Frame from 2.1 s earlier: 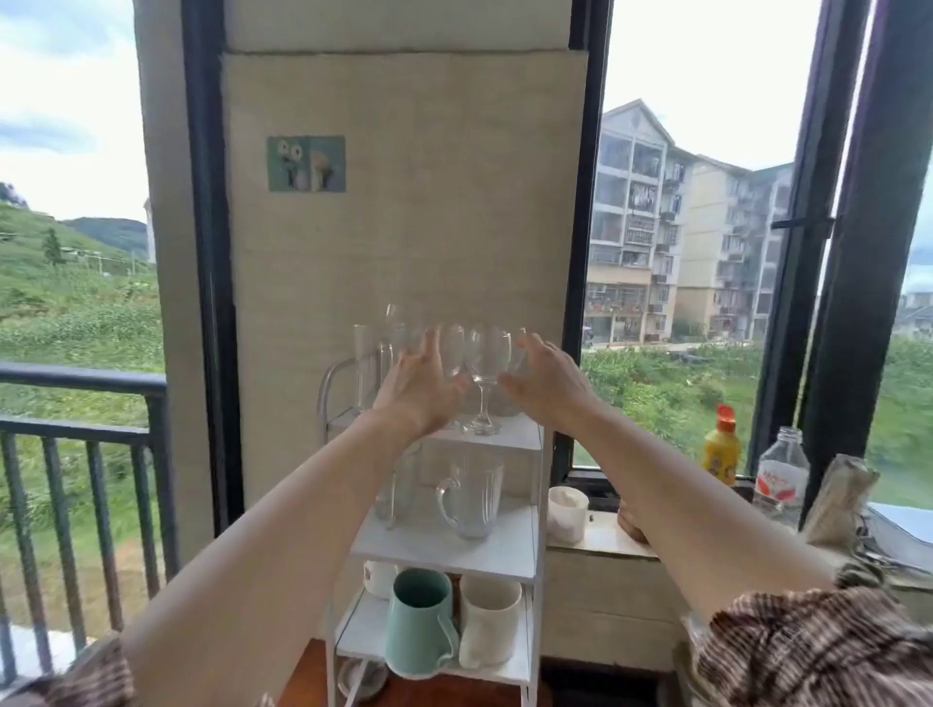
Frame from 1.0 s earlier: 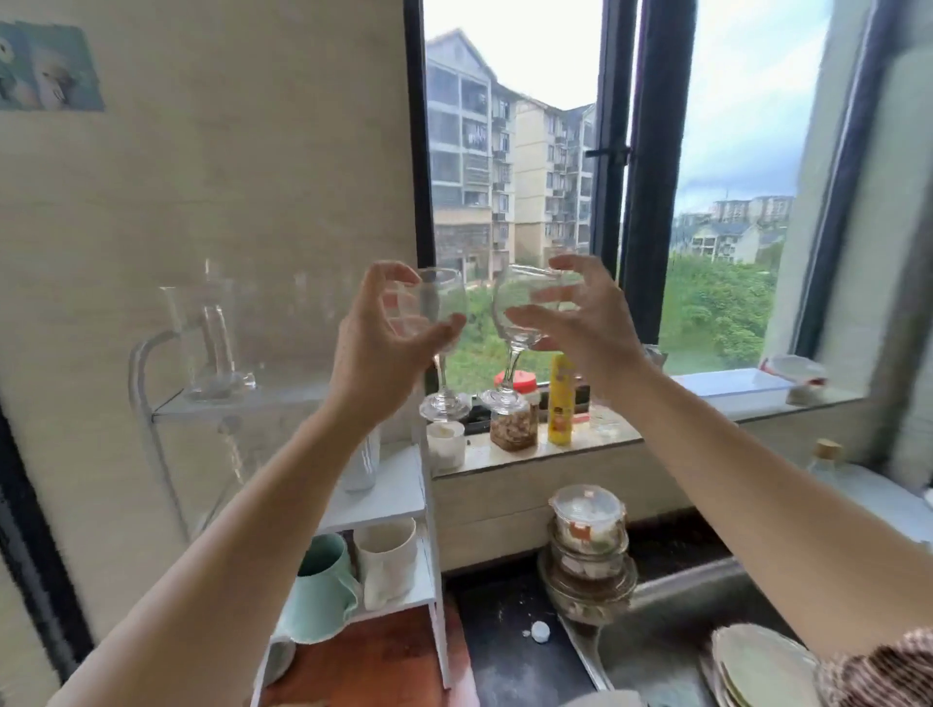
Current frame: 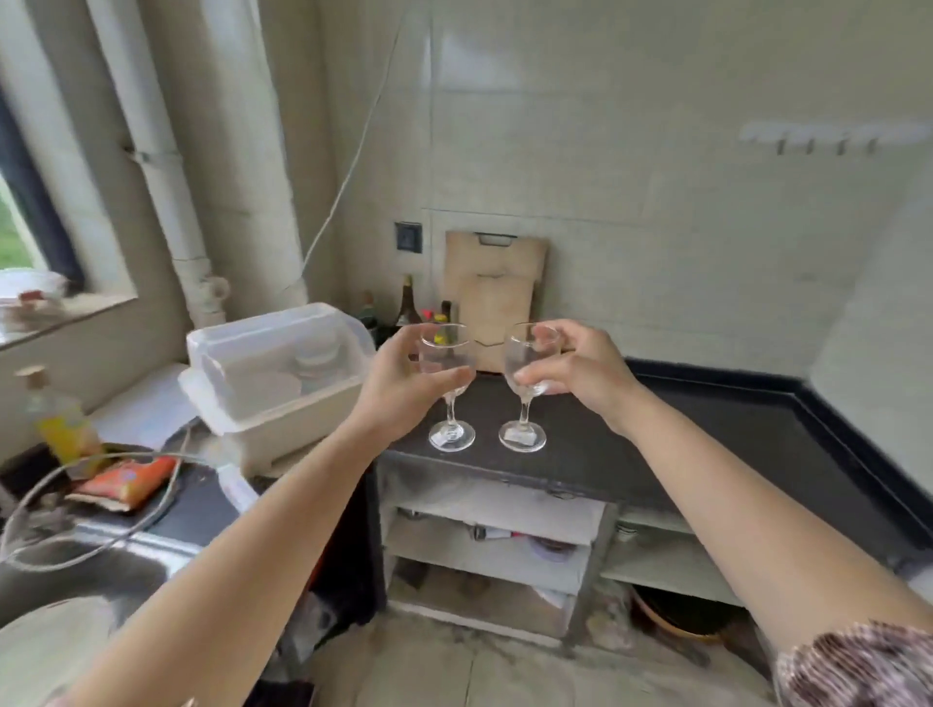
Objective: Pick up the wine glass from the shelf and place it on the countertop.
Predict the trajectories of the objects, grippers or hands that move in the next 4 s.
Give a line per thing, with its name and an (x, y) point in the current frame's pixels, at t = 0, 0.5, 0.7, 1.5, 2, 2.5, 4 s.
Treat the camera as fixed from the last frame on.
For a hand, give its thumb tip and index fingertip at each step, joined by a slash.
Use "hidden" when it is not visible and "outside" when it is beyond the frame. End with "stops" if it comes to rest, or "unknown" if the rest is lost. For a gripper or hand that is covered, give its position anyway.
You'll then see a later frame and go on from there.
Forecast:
small wine glass: (449, 379) (580, 338) (586, 340) (585, 359) stops
small wine glass: (526, 379) (625, 332) (627, 337) (610, 353) stops
left hand: (471, 372)/(444, 334) (596, 331)/(581, 308) (600, 336)/(586, 314) (594, 355)/(587, 341) (593, 356)/(580, 341) (544, 330)/(534, 324) unknown
right hand: (514, 378)/(525, 336) (619, 332)/(624, 312) (619, 340)/(625, 321) (608, 356)/(610, 343) (604, 360)/(609, 347) (562, 329)/(562, 322) unknown

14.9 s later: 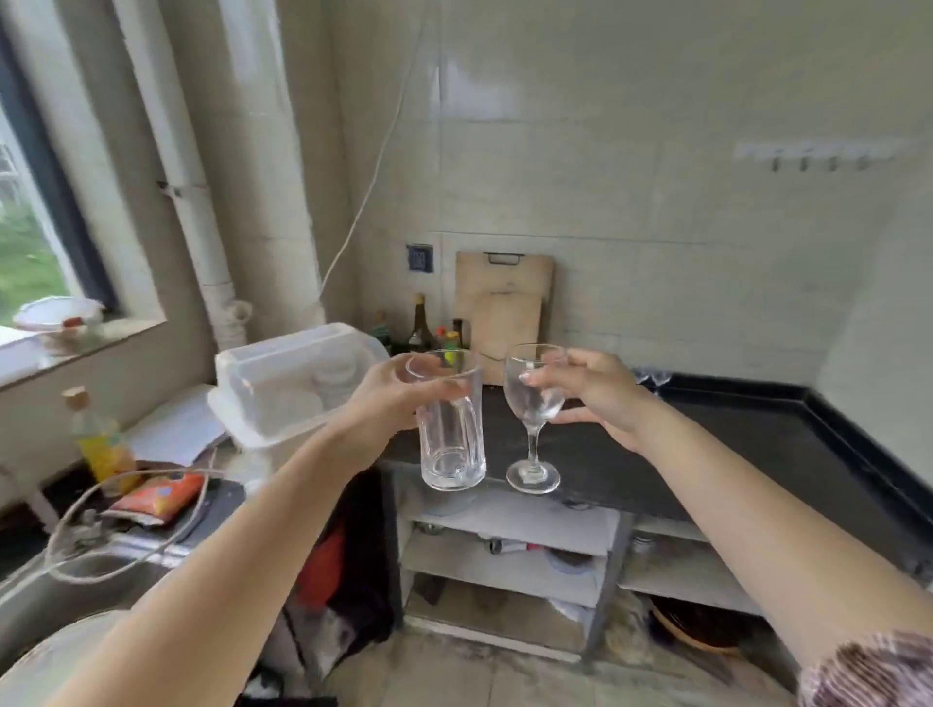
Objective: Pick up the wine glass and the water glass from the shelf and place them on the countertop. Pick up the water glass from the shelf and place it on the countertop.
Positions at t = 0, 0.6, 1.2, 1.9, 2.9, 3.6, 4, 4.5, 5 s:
large wine glass: (534, 408) (642, 365) (658, 356) (644, 366) (691, 369) (690, 368) (690, 368) hidden hidden
tall clear glass mug: (449, 421) (576, 357) (617, 365) (603, 377) (608, 375) (607, 372) (607, 372) (607, 372) hidden
left hand: (469, 388)/(456, 365) (591, 349)/(576, 334) (624, 366)/(606, 353) (604, 385)/(594, 370) (613, 374)/(599, 365) (616, 373)/(598, 362) (581, 352)/(561, 348) (468, 368)/(446, 369) (218, 597)/(146, 620)
right hand: (523, 379)/(528, 367) (635, 350)/(647, 343) (648, 350)/(655, 344) (639, 361)/(645, 358) (683, 367)/(700, 364) (681, 373)/(698, 382) (617, 353)/(622, 352) (494, 368)/(477, 348) (282, 548)/(240, 510)

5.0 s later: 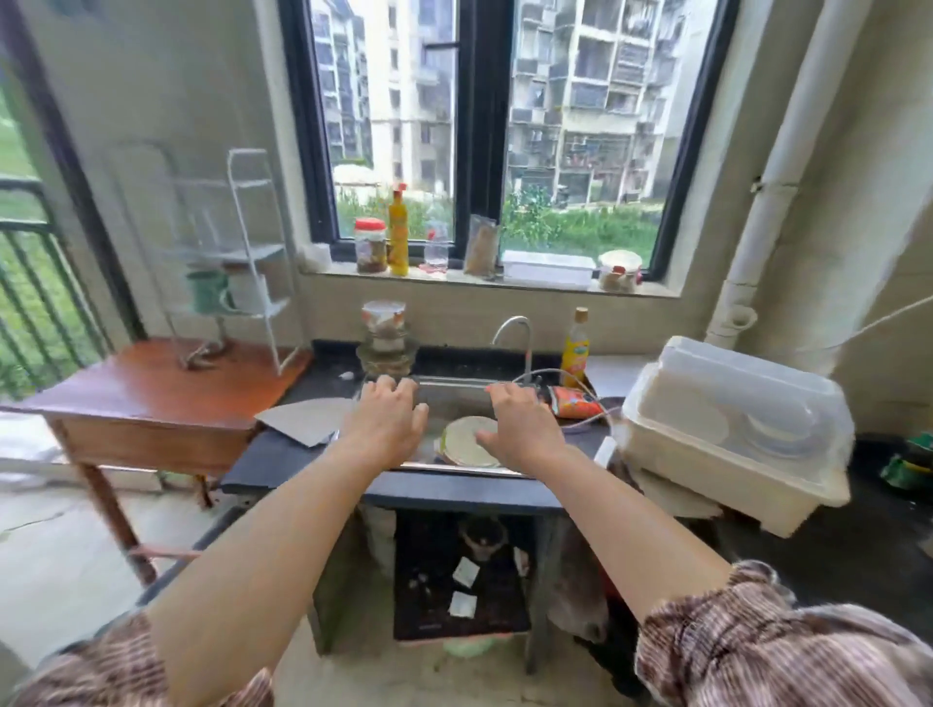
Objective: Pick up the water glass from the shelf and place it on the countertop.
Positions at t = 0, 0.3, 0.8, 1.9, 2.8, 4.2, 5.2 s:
patterned glass mug: (204, 229) (204, 229) (204, 229) (187, 223) (179, 234) (862, 699) outside
ribbed glass mug: hidden (212, 224) (212, 224) (201, 209) (180, 231) outside hidden
left hand: (423, 399)/(411, 383) (237, 345)/(228, 340) (141, 265)/(137, 264) (164, 206)/(177, 221) (158, 224)/(167, 236) (853, 662)/(846, 681) outside
right hand: (478, 425)/(490, 390) (304, 363)/(316, 336) (199, 279)/(206, 259) (182, 221)/(179, 220) (201, 231)/(193, 245) outside unknown

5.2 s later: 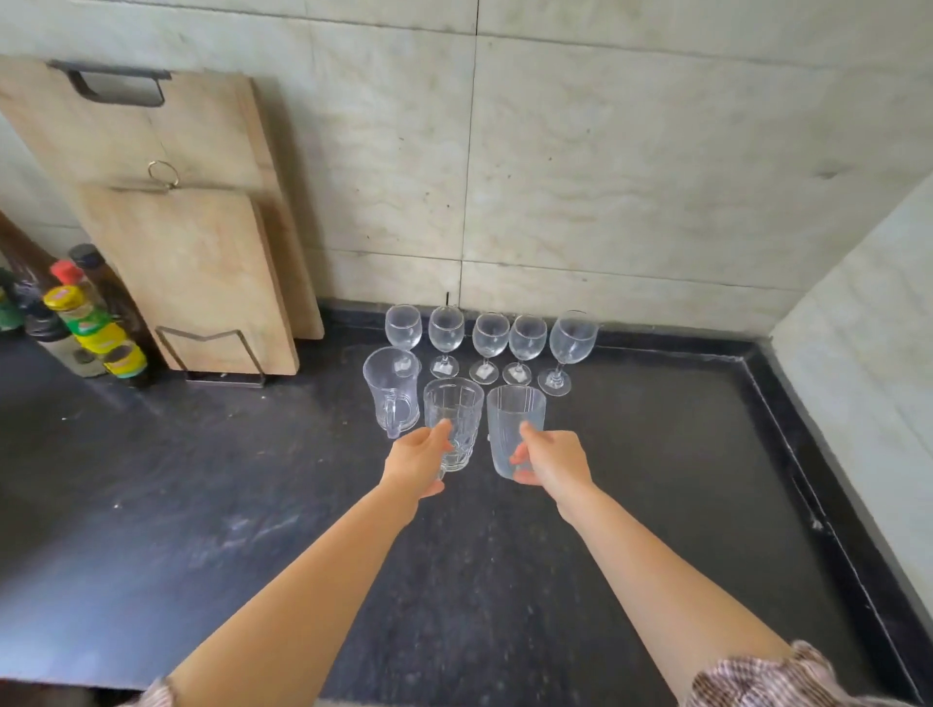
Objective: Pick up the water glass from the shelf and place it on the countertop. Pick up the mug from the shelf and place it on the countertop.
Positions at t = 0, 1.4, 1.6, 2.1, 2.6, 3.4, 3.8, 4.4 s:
patterned glass mug: (453, 423) (461, 392) (463, 395) (463, 395) hidden hidden hidden hidden
ribbed glass mug: (516, 429) (522, 388) (521, 391) (501, 457) hidden hidden hidden hidden
left hand: (445, 418)/(453, 439) (450, 408)/(449, 420) (433, 419)/(433, 442) (76, 600)/(98, 600) unknown
right hand: (527, 423)/(518, 458) (523, 413)/(517, 440) (521, 417)/(530, 423) (204, 549)/(218, 513) unknown

